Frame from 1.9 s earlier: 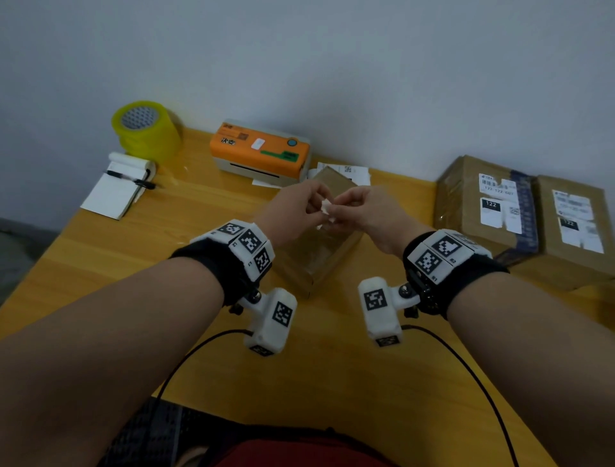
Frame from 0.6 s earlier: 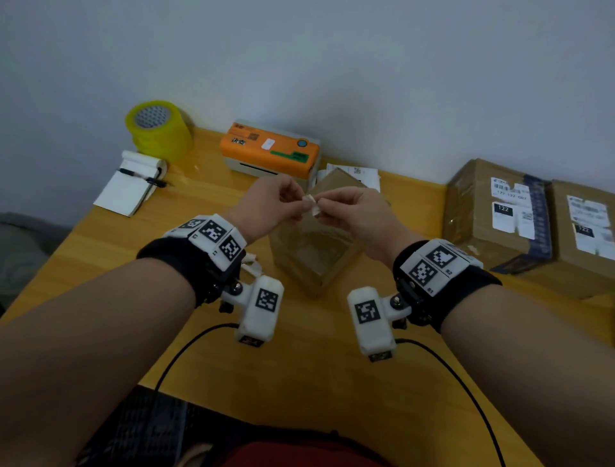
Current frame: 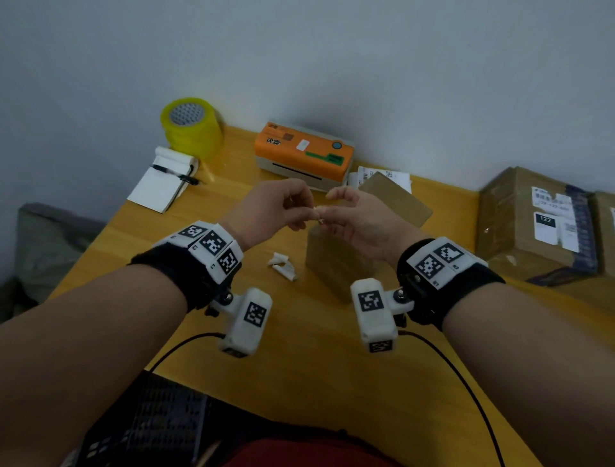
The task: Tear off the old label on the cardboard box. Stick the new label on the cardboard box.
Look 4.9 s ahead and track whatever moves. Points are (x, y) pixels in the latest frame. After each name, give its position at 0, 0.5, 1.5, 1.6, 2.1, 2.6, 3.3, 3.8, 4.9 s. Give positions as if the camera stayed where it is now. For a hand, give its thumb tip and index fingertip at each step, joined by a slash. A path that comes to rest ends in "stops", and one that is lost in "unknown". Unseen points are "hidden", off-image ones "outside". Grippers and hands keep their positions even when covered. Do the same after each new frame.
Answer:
small brown cardboard box: (363, 241) (363, 241) (415, 263) (416, 263) (419, 267) stops
crumpled old label: (318, 217) (309, 215) (287, 258) (287, 258) (287, 258) (287, 258) (287, 258) (287, 258) hidden
new white shipping label: (387, 178) (387, 178) (387, 178) (387, 178) (390, 183) (390, 188) (430, 158) (442, 208) (456, 214)
left hand: (318, 212)/(312, 209) (302, 209)/(303, 209) (317, 219)/(307, 222) (338, 204)/(330, 206) (379, 176)/(365, 174) (372, 182)/(365, 172) (442, 121)/(431, 133) (435, 172)/(436, 183) (420, 183)/(419, 190)
right hand: (317, 212)/(321, 198) (307, 202)/(307, 200) (388, 225)/(397, 220) (401, 212)/(409, 205) (438, 149)/(434, 146) (431, 158)/(427, 163) (448, 111)/(441, 128) (442, 171)/(435, 187) (477, 159)/(471, 163)

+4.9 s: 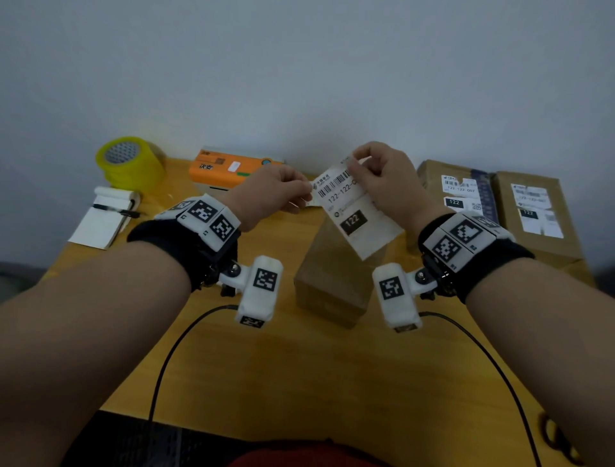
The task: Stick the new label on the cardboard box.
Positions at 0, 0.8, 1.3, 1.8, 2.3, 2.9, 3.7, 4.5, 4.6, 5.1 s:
new white shipping label: (354, 208) (321, 186) (309, 161) (325, 194) (319, 206) (315, 208) (316, 207) (317, 203) stops
left hand: (310, 185)/(311, 191) (324, 181)/(305, 170) (304, 174)/(293, 159) (323, 189)/(327, 185) (321, 188)/(322, 187) (323, 194)/(318, 195) (319, 193)/(317, 198) (318, 203)/(315, 205) (319, 204)/(316, 206) (323, 196)/(320, 196)
right hand: (351, 158)/(352, 162) (354, 157)/(354, 163) (324, 200)/(321, 208) (327, 185)/(323, 194) (326, 195)/(320, 201) (321, 199)/(315, 208) (322, 197)/(318, 205) (316, 200)/(315, 199) (318, 202)/(317, 202) (323, 206)/(323, 209)

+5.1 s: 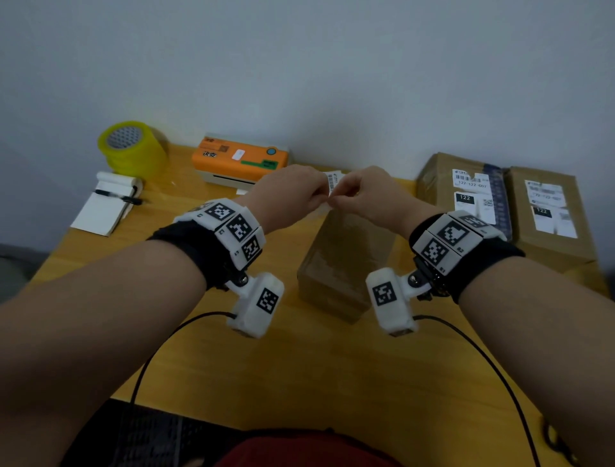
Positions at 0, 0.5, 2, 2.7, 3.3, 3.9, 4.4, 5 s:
new white shipping label: (327, 196) (332, 180) (339, 203) (336, 184) (330, 196) (331, 189) (335, 175) (333, 167)
white label backing paper: hidden hidden hidden hidden hidden (314, 194) (309, 181) (295, 169)
left hand: (329, 188)/(326, 188) (326, 175)/(327, 181) (332, 175)/(329, 188) (335, 181)/(323, 194) (333, 165)/(327, 182) (327, 167)/(320, 181) (310, 172)/(310, 182) (283, 165)/(287, 176)
right hand: (330, 199)/(329, 201) (325, 178)/(326, 181) (336, 175)/(326, 181) (341, 168)/(338, 176) (335, 165)/(327, 175) (341, 160)/(338, 172) (358, 156)/(351, 168) (370, 154)/(360, 163)

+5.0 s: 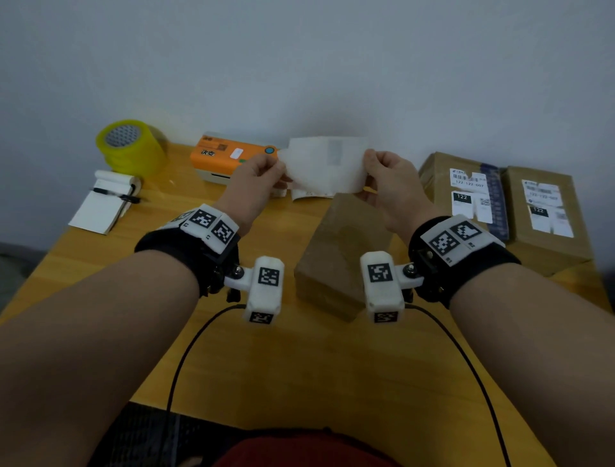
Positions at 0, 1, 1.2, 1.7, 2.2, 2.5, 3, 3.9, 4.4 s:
new white shipping label: (330, 165) (318, 167) (317, 168) (324, 164) (320, 180) (319, 181) (321, 179) (312, 182) (309, 174)
white label backing paper: (292, 167) (296, 171) (293, 170) (294, 165) (291, 182) (285, 185) (277, 189) (247, 199) (220, 227)
left hand: (280, 163)/(283, 174) (306, 163)/(308, 162) (302, 160)/(299, 158) (308, 161)/(312, 155) (303, 177)/(305, 174) (295, 180)/(294, 178) (282, 181)/(282, 182) (231, 202)/(222, 209) (223, 227)/(219, 230)
right hand: (367, 153)/(357, 161) (353, 147)/(333, 162) (338, 156)/(331, 170) (345, 157)/(343, 157) (344, 169)/(343, 172) (345, 170)/(345, 173) (351, 167)/(349, 170) (350, 169)/(345, 172) (326, 160)/(321, 166)

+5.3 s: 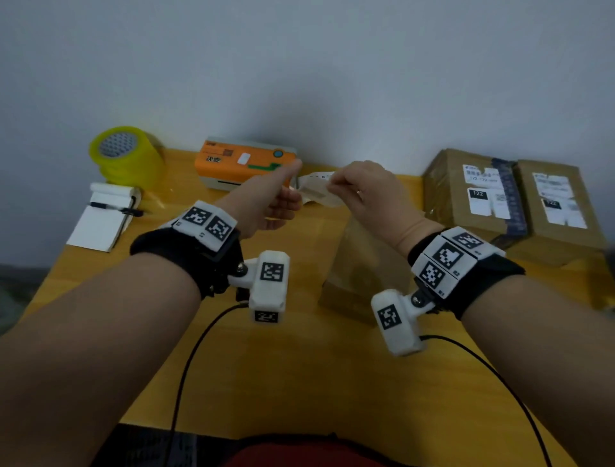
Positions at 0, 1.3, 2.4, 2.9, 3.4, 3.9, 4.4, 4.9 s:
small brown cardboard box: (367, 260) (344, 252) (337, 248) stops
new white shipping label: (321, 189) (346, 219) (338, 229) (334, 228) (335, 231) (333, 230) (330, 232) (328, 234)
left hand: (302, 165)/(303, 201) (338, 231)/(329, 215) (316, 227)/(306, 221) (314, 226)/(302, 222) (314, 227)/(304, 222) (313, 229)/(304, 223) (313, 230)/(305, 224) (304, 225)/(299, 228)
right hand: (330, 182)/(331, 184) (371, 195)/(375, 195) (364, 212)/(374, 216) (359, 212)/(370, 210) (363, 213)/(369, 201) (337, 243)/(349, 206) (327, 250)/(341, 209) (313, 257)/(325, 212)

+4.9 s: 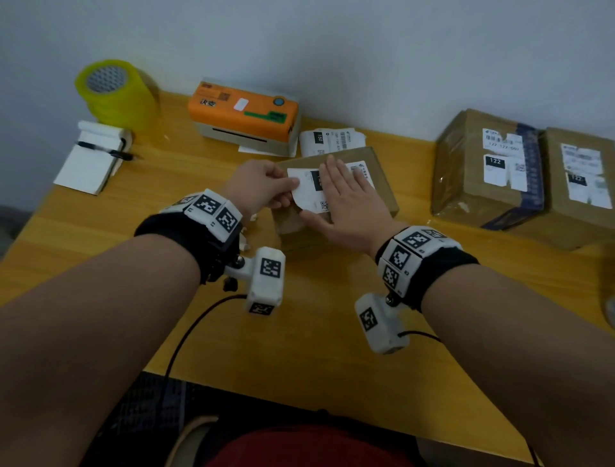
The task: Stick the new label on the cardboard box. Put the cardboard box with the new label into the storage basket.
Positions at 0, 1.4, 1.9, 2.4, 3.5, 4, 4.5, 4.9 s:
small brown cardboard box: (332, 202) (332, 202) (328, 200) (329, 204) (330, 187) (160, 256) outside outside
new white shipping label: (322, 188) (327, 183) (327, 188) (327, 189) (335, 165) (166, 239) outside outside
left hand: (297, 177)/(291, 180) (327, 202)/(313, 162) (322, 181)/(276, 167) (324, 182)/(301, 148) (323, 182)/(303, 166) (147, 245)/(120, 221) outside outside
right hand: (303, 211)/(322, 165) (332, 194)/(337, 161) (335, 165)/(368, 162) (335, 174)/(342, 143) (346, 178)/(354, 174) (183, 262)/(233, 230) outside outside

